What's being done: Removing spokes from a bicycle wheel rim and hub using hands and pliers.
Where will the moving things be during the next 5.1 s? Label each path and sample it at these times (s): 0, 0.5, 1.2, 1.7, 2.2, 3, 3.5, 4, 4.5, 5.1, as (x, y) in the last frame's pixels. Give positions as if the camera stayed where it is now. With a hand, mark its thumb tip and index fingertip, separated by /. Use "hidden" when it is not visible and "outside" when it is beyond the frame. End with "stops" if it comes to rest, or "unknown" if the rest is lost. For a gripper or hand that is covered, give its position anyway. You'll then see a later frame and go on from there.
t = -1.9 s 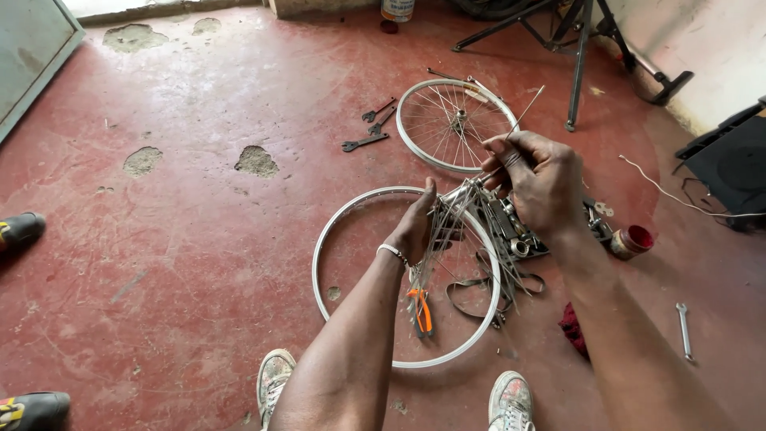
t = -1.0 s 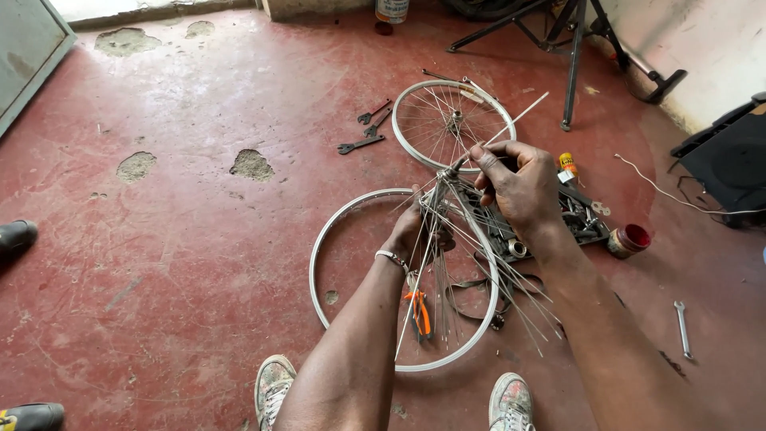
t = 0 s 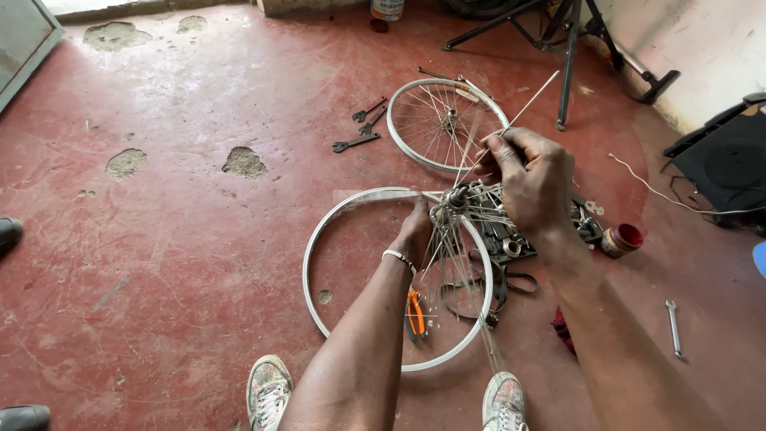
metal wheel hub with spokes: (450, 204) (463, 228) (449, 219) (435, 223) (427, 202) (426, 200) (429, 201) (435, 207) (434, 200) (423, 204)
left hand: (411, 188)/(443, 213) (438, 187)/(461, 224) (424, 177)/(439, 224) (425, 181)/(437, 218) (395, 180)/(422, 209) (415, 196)/(418, 215) (419, 201)/(416, 216) (421, 196)/(427, 201) (400, 195)/(437, 198) (408, 213)/(428, 205)
right hand: (496, 134)/(483, 146) (497, 150)/(490, 155) (439, 207)/(431, 197) (417, 235)/(408, 234) (446, 175)/(449, 172) (444, 155)/(445, 152) (458, 156)/(458, 162) (469, 206)/(469, 205) (468, 192)/(465, 195) (567, 168)/(574, 169)

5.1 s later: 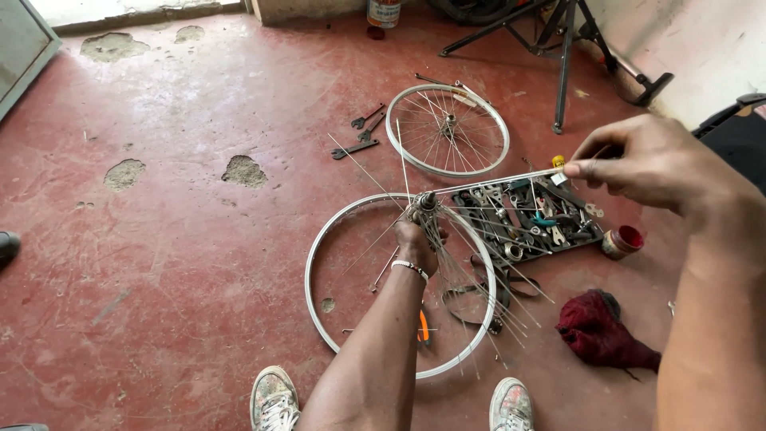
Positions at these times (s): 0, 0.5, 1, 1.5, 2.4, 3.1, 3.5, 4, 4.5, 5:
metal wheel hub with spokes: (424, 207) (422, 204) (441, 206) (432, 201) (424, 202) (425, 203) (428, 202) (422, 201) (411, 202) (415, 203)
left hand: (408, 216)/(429, 208) (406, 213)/(428, 206) (408, 210)/(429, 206) (407, 211)/(428, 211) (406, 212)/(425, 217) (409, 224)/(423, 230) (406, 223)/(419, 232) (393, 230)/(411, 235) (391, 215)/(414, 220) (394, 213)/(421, 219)
right hand: (567, 171)/(574, 172) (570, 115)/(560, 125) (488, 143)/(489, 142) (456, 152)/(455, 142) (436, 147)/(438, 129) (484, 99)/(482, 119) (438, 161)/(435, 166) (441, 209)/(436, 205) (465, 206)/(464, 211) (557, 206)/(540, 201)

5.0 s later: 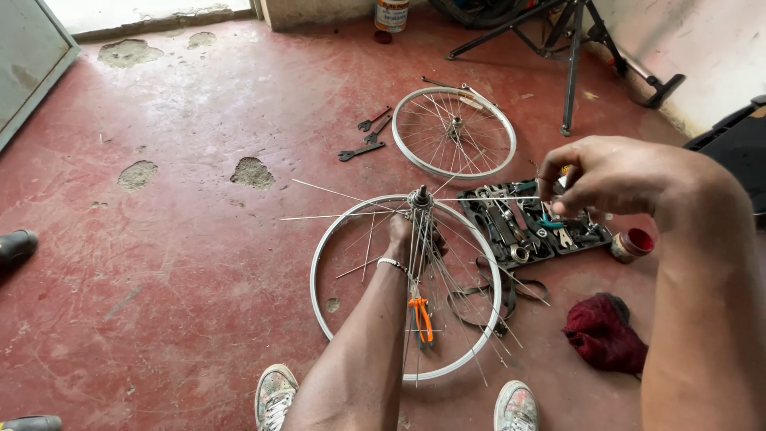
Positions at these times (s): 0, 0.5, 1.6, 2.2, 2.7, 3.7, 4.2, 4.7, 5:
metal wheel hub with spokes: (420, 205) (407, 201) (433, 210) (428, 217) (418, 209) (425, 213) (420, 210) (416, 208) (402, 202)
left hand: (401, 215)/(427, 222) (409, 210)/(431, 216) (381, 239)/(397, 246) (376, 247)/(389, 255) (392, 230)/(402, 238) (422, 210)/(429, 215) (418, 215)/(424, 220) (393, 240)/(398, 244) (387, 242)/(391, 247)
right hand: (560, 207)/(543, 203) (562, 98)/(549, 106) (444, 177)/(444, 190) (436, 224)/(435, 216) (440, 227)/(439, 220) (444, 241)/(439, 236) (449, 261)/(442, 235) (456, 271)/(450, 260) (466, 276)/(463, 276)

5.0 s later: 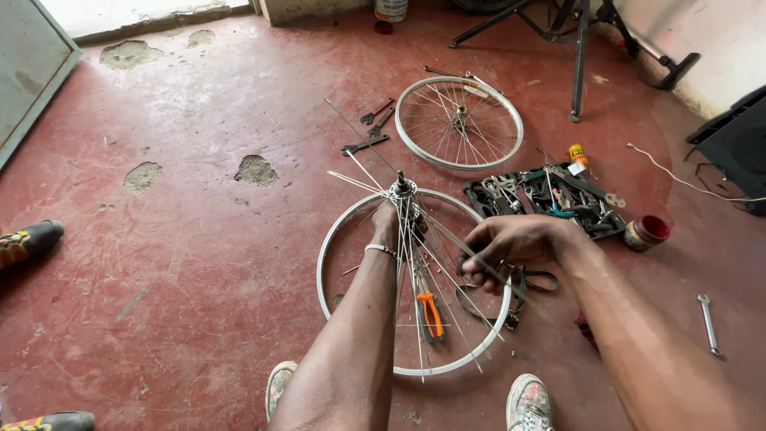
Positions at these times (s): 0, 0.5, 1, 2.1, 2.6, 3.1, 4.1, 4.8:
metal wheel hub with spokes: (403, 196) (405, 201) (423, 202) (430, 193) (433, 197) (428, 201) (452, 205) (463, 193)
left hand: (391, 237)/(394, 242) (408, 207)/(412, 212) (422, 200)/(424, 206) (410, 198)/(422, 201) (411, 190)/(422, 200) (405, 192)/(416, 203) (433, 189)/(444, 204) (452, 184)/(459, 200)
right hand: (470, 271)/(467, 270) (500, 233)/(497, 235) (473, 189)/(468, 173) (456, 188)/(447, 184) (456, 206)/(459, 216) (495, 235)/(473, 224) (507, 123)/(509, 123) (475, 146)/(473, 151)

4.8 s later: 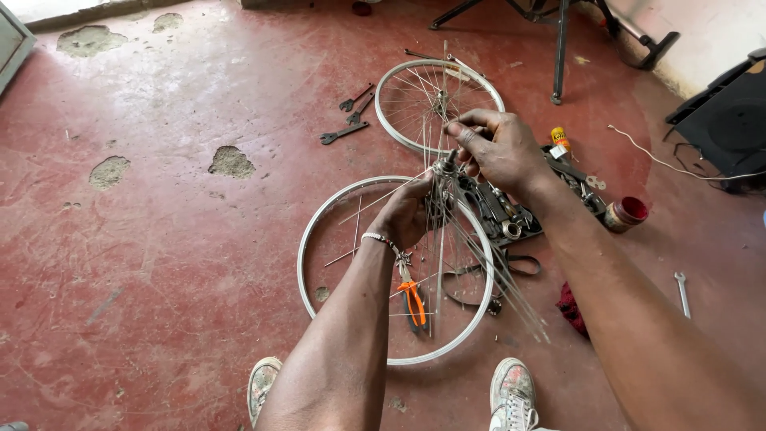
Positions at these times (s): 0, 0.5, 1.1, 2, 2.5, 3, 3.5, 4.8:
metal wheel hub with spokes: (443, 177) (444, 171) (435, 178) (435, 167) (433, 166) (437, 169) (434, 174) (413, 179)
left hand: (431, 169)/(439, 185) (428, 167)/(427, 177) (420, 170)/(420, 181) (423, 175)/(413, 180) (421, 172)/(412, 179) (424, 172)/(413, 182) (423, 179)/(408, 185) (419, 185)/(412, 172)
right hand: (453, 127)/(452, 133) (453, 123)/(459, 97) (442, 137)/(434, 107) (425, 184)/(449, 194) (428, 180)/(450, 186) (435, 192)/(448, 199) (427, 219)/(426, 230) (437, 186)/(429, 180)

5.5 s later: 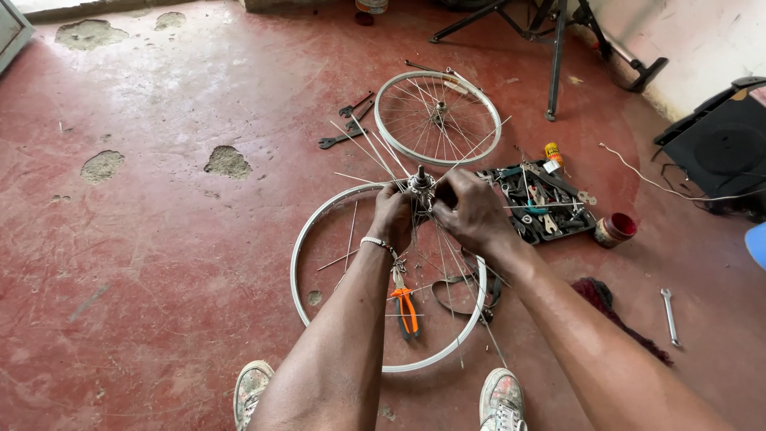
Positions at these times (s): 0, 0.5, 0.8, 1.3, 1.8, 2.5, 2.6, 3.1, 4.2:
left hand: (417, 188)/(414, 180) (413, 188)/(412, 183) (416, 190)/(413, 184) (416, 183)/(416, 188) (427, 192)/(428, 189) (412, 171)/(412, 175) (413, 173)/(412, 178) (420, 178)/(419, 183) (410, 167)/(424, 176)
right hand: (436, 202)/(436, 193) (443, 157)/(444, 159) (455, 171)/(455, 179) (434, 151)/(437, 166) (418, 159)/(420, 173) (447, 160)/(438, 164) (445, 189)/(435, 181) (436, 202)/(433, 195) (470, 209)/(484, 216)

